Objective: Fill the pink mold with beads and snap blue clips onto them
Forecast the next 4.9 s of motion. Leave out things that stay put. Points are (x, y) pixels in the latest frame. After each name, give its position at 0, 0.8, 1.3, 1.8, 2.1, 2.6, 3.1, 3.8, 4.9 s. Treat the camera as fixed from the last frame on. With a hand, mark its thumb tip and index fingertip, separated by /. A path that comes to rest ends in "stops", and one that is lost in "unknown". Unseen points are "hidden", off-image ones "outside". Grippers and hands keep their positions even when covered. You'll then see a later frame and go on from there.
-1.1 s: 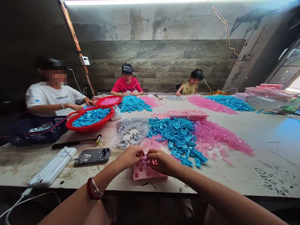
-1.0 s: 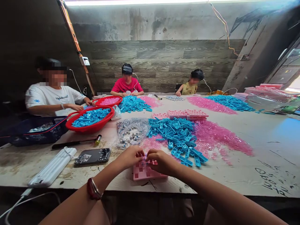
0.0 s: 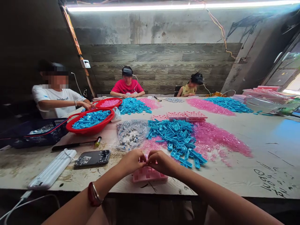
left hand: (146, 164)/(146, 164) (146, 164)/(146, 165) (145, 164)/(144, 167) (145, 165)/(143, 168) (145, 165)/(143, 168) (134, 146)/(137, 147) (128, 146)/(131, 145) (127, 146)/(130, 147) (149, 167)/(152, 166)
right hand: (147, 164)/(146, 168) (149, 167)/(148, 165) (148, 166)/(147, 165) (148, 167)/(148, 166) (149, 166)/(148, 166) (162, 151)/(159, 149) (167, 149)/(163, 147) (163, 159)/(157, 156) (163, 163)/(158, 160)

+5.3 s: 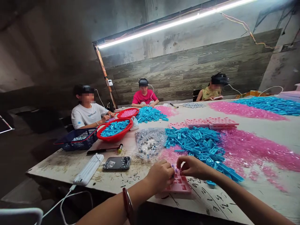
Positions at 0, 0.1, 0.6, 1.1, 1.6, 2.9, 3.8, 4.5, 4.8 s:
left hand: (174, 180)/(172, 178) (174, 180)/(172, 177) (172, 178)/(171, 175) (170, 176)/(172, 176) (172, 175)/(170, 174) (168, 176)/(169, 172) (164, 172)/(166, 174) (167, 174)/(169, 173) (170, 174)/(170, 174)
right hand: (183, 174)/(180, 170) (183, 174)/(180, 170) (184, 174)/(179, 171) (183, 174)/(179, 170) (183, 174)/(179, 171) (183, 169)/(179, 169) (177, 173)/(175, 170) (173, 176)/(171, 176) (172, 176)/(171, 177)

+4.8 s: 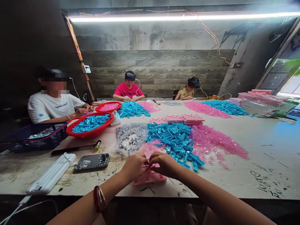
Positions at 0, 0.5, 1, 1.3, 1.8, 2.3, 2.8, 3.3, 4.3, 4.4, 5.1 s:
left hand: (149, 167)/(149, 167) (148, 167)/(150, 168) (148, 166)/(149, 167) (150, 167)/(149, 168) (150, 167)/(150, 169) (129, 144)/(132, 145) (127, 147)/(130, 149) (138, 150)/(137, 149) (156, 167)/(157, 170) (156, 167)/(157, 171) (154, 166)/(155, 173)
right hand: (151, 169)/(150, 169) (152, 168)/(150, 171) (151, 168)/(151, 171) (149, 168)/(152, 171) (150, 168)/(153, 172) (165, 149)/(163, 150) (200, 149)/(192, 145) (194, 152)/(192, 151) (197, 148)/(194, 147) (197, 148)/(194, 148) (195, 144)/(192, 142)

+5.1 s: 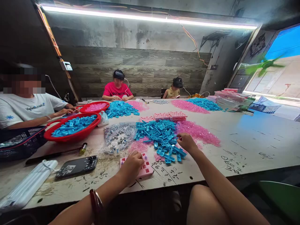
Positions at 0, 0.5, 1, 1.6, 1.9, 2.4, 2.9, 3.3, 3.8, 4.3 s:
left hand: (142, 162)/(143, 169) (143, 164)/(147, 166) (142, 162)/(145, 163) (138, 163)/(138, 162) (139, 163)/(139, 162) (141, 163)/(139, 163) (140, 163)/(140, 162) (140, 163)/(140, 162) (139, 164)/(140, 164) (140, 164)/(140, 165)
right hand: (179, 139)/(176, 137) (176, 136)/(173, 135) (172, 137)/(169, 136) (143, 163)/(140, 160) (141, 165)/(139, 163) (142, 166)/(139, 165) (141, 164)/(139, 166) (141, 163)/(139, 165) (141, 164)/(143, 167) (141, 163)/(145, 167)

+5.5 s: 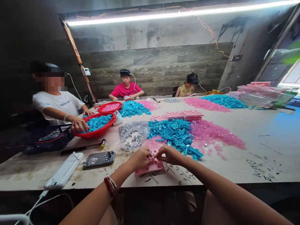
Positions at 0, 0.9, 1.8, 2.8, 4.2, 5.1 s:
left hand: (151, 160)/(153, 159) (152, 166)/(155, 149) (153, 165)/(151, 152) (129, 145)/(134, 144) (145, 165)/(152, 168) (147, 164)/(150, 168)
right hand: (158, 157)/(155, 158) (156, 163)/(155, 155) (157, 154)/(157, 149) (162, 149)/(158, 149) (159, 167)/(154, 167) (160, 165)/(156, 165)

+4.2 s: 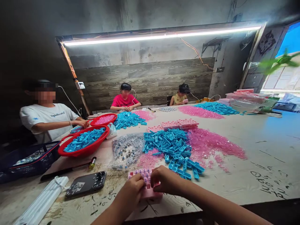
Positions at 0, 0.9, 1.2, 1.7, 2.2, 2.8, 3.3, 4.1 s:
left hand: (141, 188)/(148, 191) (143, 186)/(146, 191) (141, 186)/(145, 190) (143, 187)/(150, 184) (141, 185)/(148, 180) (140, 183)/(150, 181) (141, 187)/(153, 185) (137, 187)/(140, 186)
right hand: (157, 189)/(151, 190) (158, 187)/(153, 187) (158, 187)/(154, 187) (158, 187)/(153, 187) (159, 187)/(154, 187) (159, 187)/(154, 186) (159, 187)/(154, 186) (147, 188)/(143, 186)

